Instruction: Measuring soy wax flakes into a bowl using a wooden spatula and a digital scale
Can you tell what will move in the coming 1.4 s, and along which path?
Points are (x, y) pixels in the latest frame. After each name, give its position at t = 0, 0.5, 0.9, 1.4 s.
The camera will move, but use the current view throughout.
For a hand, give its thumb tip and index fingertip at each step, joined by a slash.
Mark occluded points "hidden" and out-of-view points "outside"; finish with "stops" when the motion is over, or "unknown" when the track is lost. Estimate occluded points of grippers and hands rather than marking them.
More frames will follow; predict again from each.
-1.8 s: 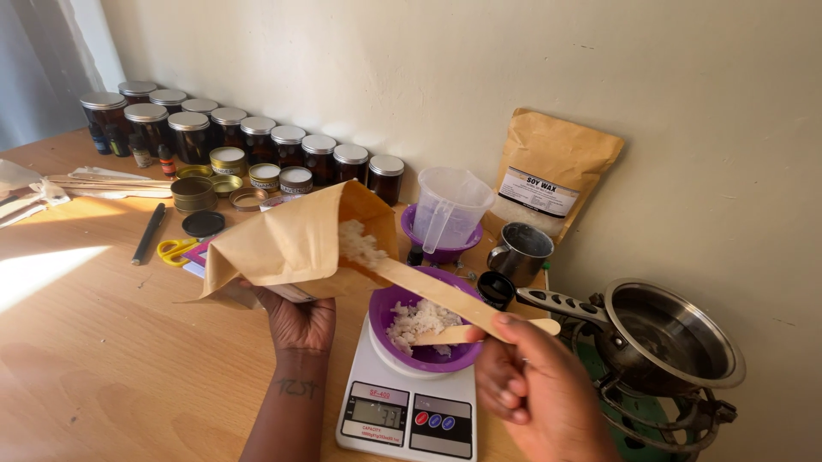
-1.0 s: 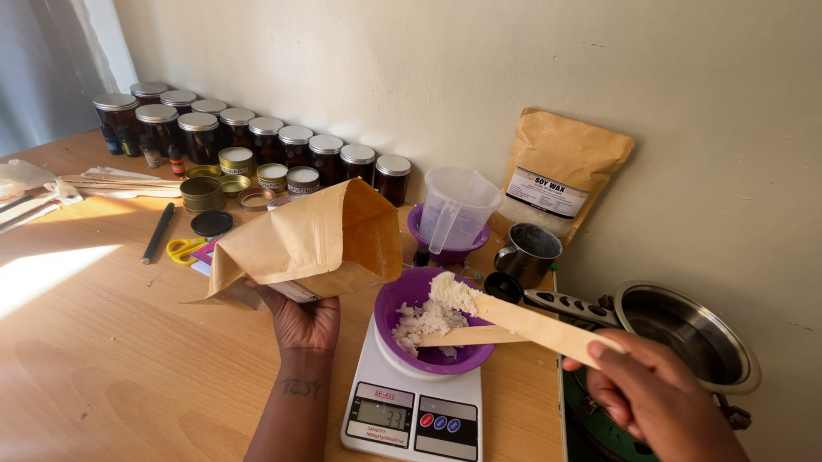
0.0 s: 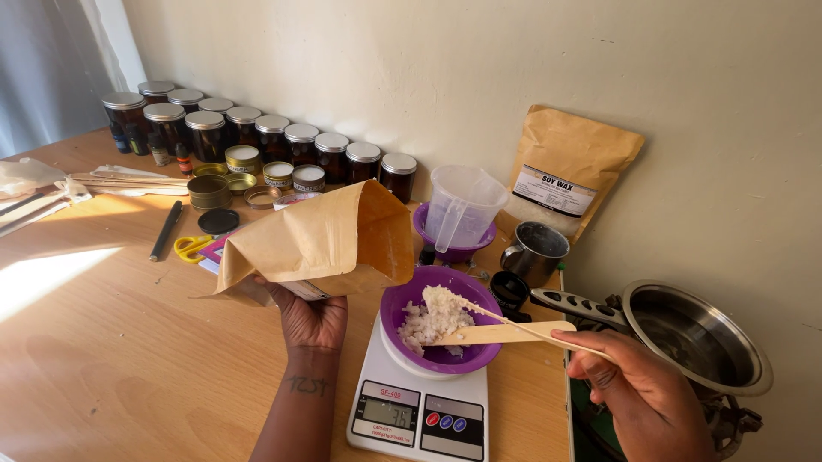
flat wooden spatula: (519, 326) (523, 323) (505, 324) (513, 309)
right hand: (592, 355)/(556, 336) (584, 337)/(558, 333) (553, 338)/(536, 325) (568, 336)/(552, 321)

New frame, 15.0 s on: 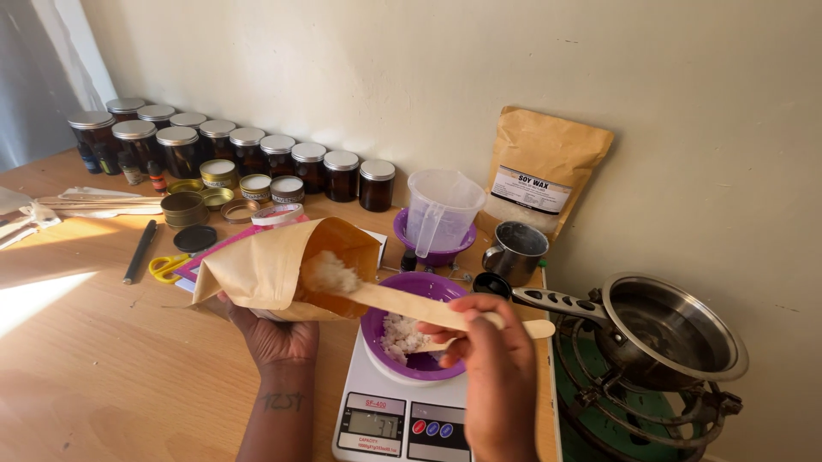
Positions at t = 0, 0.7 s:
flat wooden spatula: (408, 304) (498, 309)
right hand: (471, 317)/(456, 312) (549, 319)/(527, 306)

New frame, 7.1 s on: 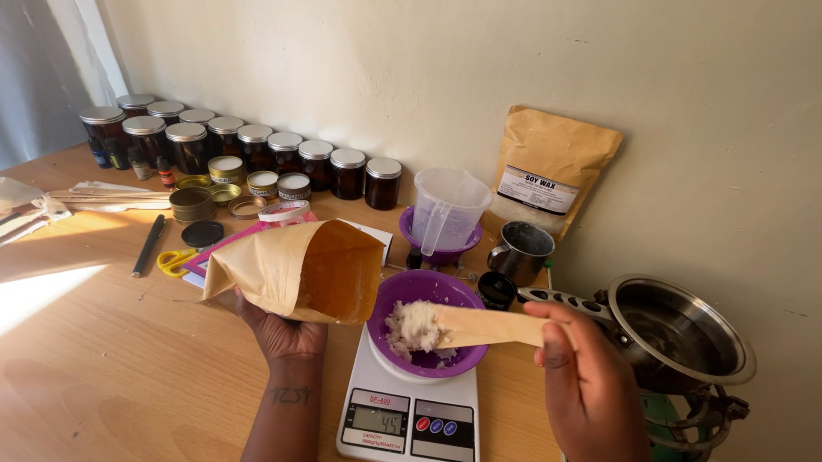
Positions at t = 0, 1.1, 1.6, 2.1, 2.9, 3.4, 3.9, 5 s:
open kraft paper soy wax bag: (295, 271) (299, 274) (296, 285) (291, 277) (348, 121) (356, 159) stops
flat wooden spatula: (485, 327) (492, 286) (340, 311) (316, 317) (320, 42) (335, 84) (358, 82) (358, 82)
left hand: (241, 283)/(269, 237) (254, 275)/(280, 240) (266, 272)/(286, 244) (274, 264)/(293, 241) (271, 285)/(316, 266) (274, 288)/(314, 270) (279, 287)/(315, 270) (292, 278)/(328, 271)
right hand: (557, 333)/(531, 311) (607, 322)/(578, 301) (364, 347)/(363, 248) (342, 265)/(330, 248) (401, 97)/(406, 111) (392, 123)/(401, 118) (403, 138)/(419, 106) (444, 280)/(437, 246)

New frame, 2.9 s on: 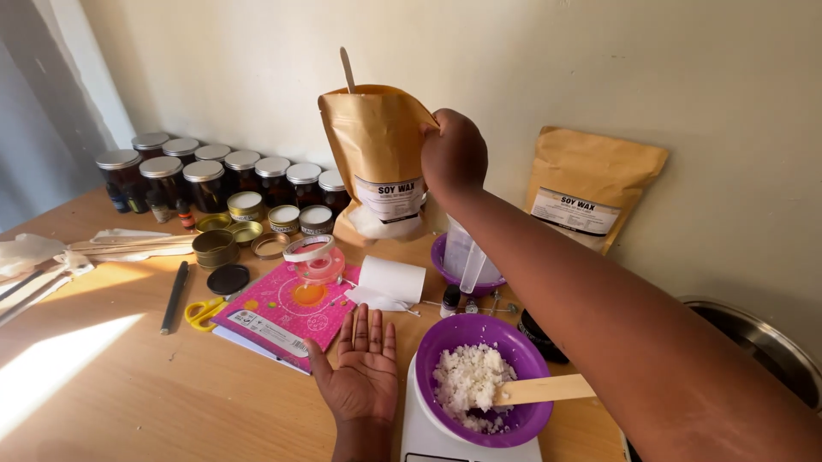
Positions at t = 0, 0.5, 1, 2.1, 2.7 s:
open kraft paper soy wax bag: (380, 164) (382, 194) (389, 194) stops
flat wooden spatula: (352, 87) (359, 120) (382, 116) stops
left hand: (307, 342)/(350, 313) (310, 344)/(347, 317) (315, 342)/(348, 317) (327, 331)/(363, 318) (407, 342)/(417, 344)
right hand: (432, 133)/(439, 148) (416, 153)/(425, 146) (429, 168)/(444, 135) (516, 355)/(508, 320) (532, 453)/(515, 424)

